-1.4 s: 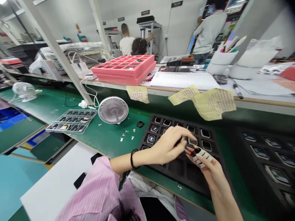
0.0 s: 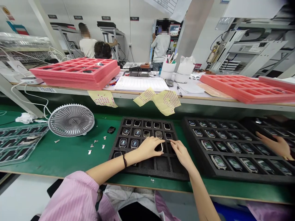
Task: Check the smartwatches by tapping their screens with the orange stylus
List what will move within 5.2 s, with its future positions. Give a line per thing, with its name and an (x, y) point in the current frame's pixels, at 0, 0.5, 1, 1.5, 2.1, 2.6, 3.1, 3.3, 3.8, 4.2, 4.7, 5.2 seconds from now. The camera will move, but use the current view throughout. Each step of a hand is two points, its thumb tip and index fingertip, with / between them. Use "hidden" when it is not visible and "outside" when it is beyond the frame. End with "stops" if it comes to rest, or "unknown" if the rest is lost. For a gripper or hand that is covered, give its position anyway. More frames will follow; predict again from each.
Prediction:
silver square smartwatch: (158, 147) (153, 147) (148, 146) stops
silver square smartwatch: (163, 158) (161, 165) stops
silver square smartwatch: (133, 162) (133, 162) (133, 162) (135, 161) (125, 155) (118, 158) (119, 158) (122, 157) (130, 155) (132, 155) (134, 154) (135, 153)
silver square smartwatch: (118, 155) (118, 155) (118, 155) (118, 155) (118, 158) (119, 161) (120, 160) (122, 160) (130, 158) (132, 158) (132, 156) (133, 154)
left hand: (163, 154)/(165, 143) (153, 156)/(155, 153) (146, 146)/(145, 147) (136, 167)/(136, 154) (126, 160)/(125, 151) (115, 164)/(121, 156) (120, 162)/(122, 154) (124, 165)/(127, 156) (107, 147)/(108, 147) (91, 147)/(92, 147) (102, 145)/(105, 146) (127, 151)/(127, 155)
right hand: (171, 142)/(168, 140) (167, 149)/(163, 143) (158, 154)/(153, 148) (155, 156)/(150, 151) (156, 157)/(151, 152) (155, 158)/(151, 153) (135, 156)/(133, 146) (123, 158)/(125, 144) (128, 151)/(126, 146) (131, 150)/(127, 145) (133, 148)/(130, 139) (134, 148)/(134, 137)

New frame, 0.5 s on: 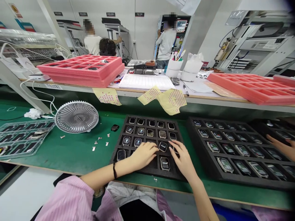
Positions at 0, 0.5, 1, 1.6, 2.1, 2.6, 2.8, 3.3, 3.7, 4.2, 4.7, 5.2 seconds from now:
silver square smartwatch: (157, 146) (152, 145) stops
silver square smartwatch: (137, 160) (137, 160) (138, 159) (129, 153) (121, 156) (122, 156) (125, 155) (134, 153) (136, 154) (138, 152) (139, 152) (141, 152)
silver square smartwatch: (121, 155) (121, 155) (121, 155) (122, 157) (122, 159) (123, 158) (126, 158) (133, 156) (135, 156) (136, 154) stops
left hand: (156, 156)/(159, 152) (150, 145)/(149, 146) (139, 165)/(139, 153) (129, 158)/(129, 150) (118, 161)/(124, 154) (124, 160)/(125, 152) (128, 162)/(131, 154) (110, 144)/(111, 144) (95, 144)/(96, 143) (106, 142)/(108, 144) (132, 149)/(131, 153) (134, 149)/(133, 154)
right hand: (171, 149)/(167, 143) (162, 154)/(157, 148) (159, 155)/(154, 150) (160, 156)/(155, 151) (159, 157)/(155, 152) (139, 155)/(137, 145) (127, 156)/(129, 142) (131, 149)/(129, 144) (135, 148)/(131, 143) (137, 146)/(133, 138) (138, 147)/(138, 135) (140, 148)/(139, 136)

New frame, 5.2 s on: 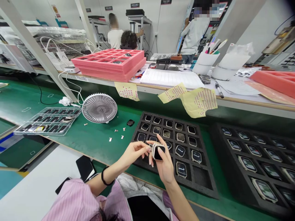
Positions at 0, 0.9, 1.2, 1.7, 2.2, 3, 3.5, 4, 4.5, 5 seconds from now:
silver square smartwatch: (159, 152) (157, 151) (154, 152) (154, 152) (152, 156) (150, 163) (153, 159) (157, 155) (158, 158) (160, 160)
silver square smartwatch: (154, 152) (153, 152) (151, 153) (151, 153) (148, 159) (147, 166) (150, 160) (153, 155) (154, 158) (156, 160)
left hand: (152, 148)/(150, 152) (116, 139)/(115, 137) (111, 141)/(110, 141) (116, 141)/(112, 142) (140, 159)/(148, 160) (147, 168)/(146, 160) (153, 157)/(160, 144) (154, 160)/(161, 146) (154, 160)/(164, 151) (155, 163)/(166, 152)
right hand: (157, 147)/(157, 135) (155, 146)/(153, 136) (154, 146)/(151, 137) (154, 146)/(150, 138) (150, 148)/(140, 142) (145, 157)/(140, 155) (152, 147)/(158, 133) (155, 158)/(150, 147) (154, 163)/(152, 150) (155, 164)/(155, 151)

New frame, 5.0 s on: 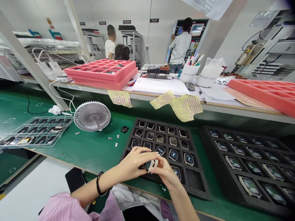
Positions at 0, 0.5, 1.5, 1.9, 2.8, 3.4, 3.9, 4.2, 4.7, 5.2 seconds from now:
orange stylus: hidden hidden (126, 143) (123, 135) (156, 164) (151, 155) (148, 156) (135, 144) (117, 144) (113, 142)
silver square smartwatch: (153, 166) (155, 164) (156, 166) (155, 165) (156, 169) (159, 169) stops
silver square smartwatch: (149, 166) (150, 164) (151, 166) (151, 164) (150, 167) (144, 158) (147, 165) stops
left hand: (149, 170)/(159, 157) (134, 147)/(135, 141) (129, 143)/(126, 144) (124, 142)/(124, 142) (149, 169)/(156, 161) (142, 161)/(148, 154) (145, 161)/(148, 153) (134, 145)/(137, 151) (115, 146)/(119, 146) (117, 153)/(118, 138)
right hand: (149, 170)/(148, 157) (151, 170)/(148, 156) (153, 173)/(150, 158) (151, 172)/(149, 158) (151, 172)/(149, 158) (164, 158)/(159, 152) (168, 161)/(165, 153) (171, 139)/(167, 136) (145, 126)/(143, 127) (158, 121)/(156, 122)

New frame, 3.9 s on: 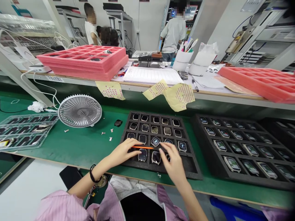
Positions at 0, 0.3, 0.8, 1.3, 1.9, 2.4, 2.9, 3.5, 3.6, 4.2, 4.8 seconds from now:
orange stylus: (143, 147) (129, 137) (111, 138) (106, 136) (108, 142) (109, 141) (116, 135) (119, 134) (120, 133) (110, 130) (104, 138)
silver square smartwatch: (136, 116) (136, 116) (136, 116) (136, 116) (136, 116) (134, 117) (126, 122) (122, 127) (123, 127) (119, 133) (133, 117)
left hand: (140, 153)/(143, 144) (129, 138)/(132, 144) (108, 141)/(113, 140) (112, 147)/(111, 132) (106, 146)/(111, 146) (107, 144)/(111, 140) (114, 135)/(118, 140) (118, 134)/(122, 142) (118, 134)/(122, 143) (114, 130)/(115, 138) (107, 138)/(106, 145)
right hand: (162, 150)/(159, 143) (165, 130)/(161, 127) (138, 118)/(137, 119) (151, 112)/(150, 113) (133, 117)/(135, 117) (132, 117)/(132, 116) (124, 117)/(123, 118) (118, 121)/(122, 125) (119, 121)/(122, 127) (118, 126)/(118, 127) (138, 116)/(138, 113)

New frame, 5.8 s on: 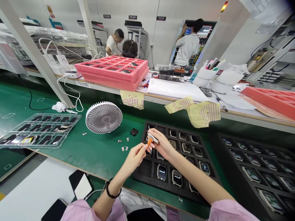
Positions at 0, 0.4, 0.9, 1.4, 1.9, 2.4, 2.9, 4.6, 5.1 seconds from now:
orange stylus: (148, 144) (146, 145) (147, 149) (127, 146) (123, 147) (132, 148) (130, 148) (142, 145) (126, 146)
silver square smartwatch: (153, 138) (151, 141) (153, 146) (157, 133) (162, 129) stops
silver square smartwatch: (173, 133) (173, 133) (173, 133) (173, 133) (172, 132) (172, 132) (173, 132) (154, 146) (172, 132)
left hand: (149, 144)/(149, 152) (147, 146)/(149, 155) (144, 148)/(149, 159) (132, 145)/(131, 154) (126, 148)/(125, 152) (132, 152)/(132, 149) (129, 150)/(130, 150) (148, 145)/(146, 155) (129, 145)/(128, 154)
right hand: (149, 132)/(149, 134) (147, 134)/(149, 138) (147, 137)/(152, 145) (155, 129)/(156, 129) (162, 126)/(162, 126) (169, 131)/(170, 127) (169, 131)/(170, 130) (155, 136)/(153, 136) (174, 129)/(174, 130)

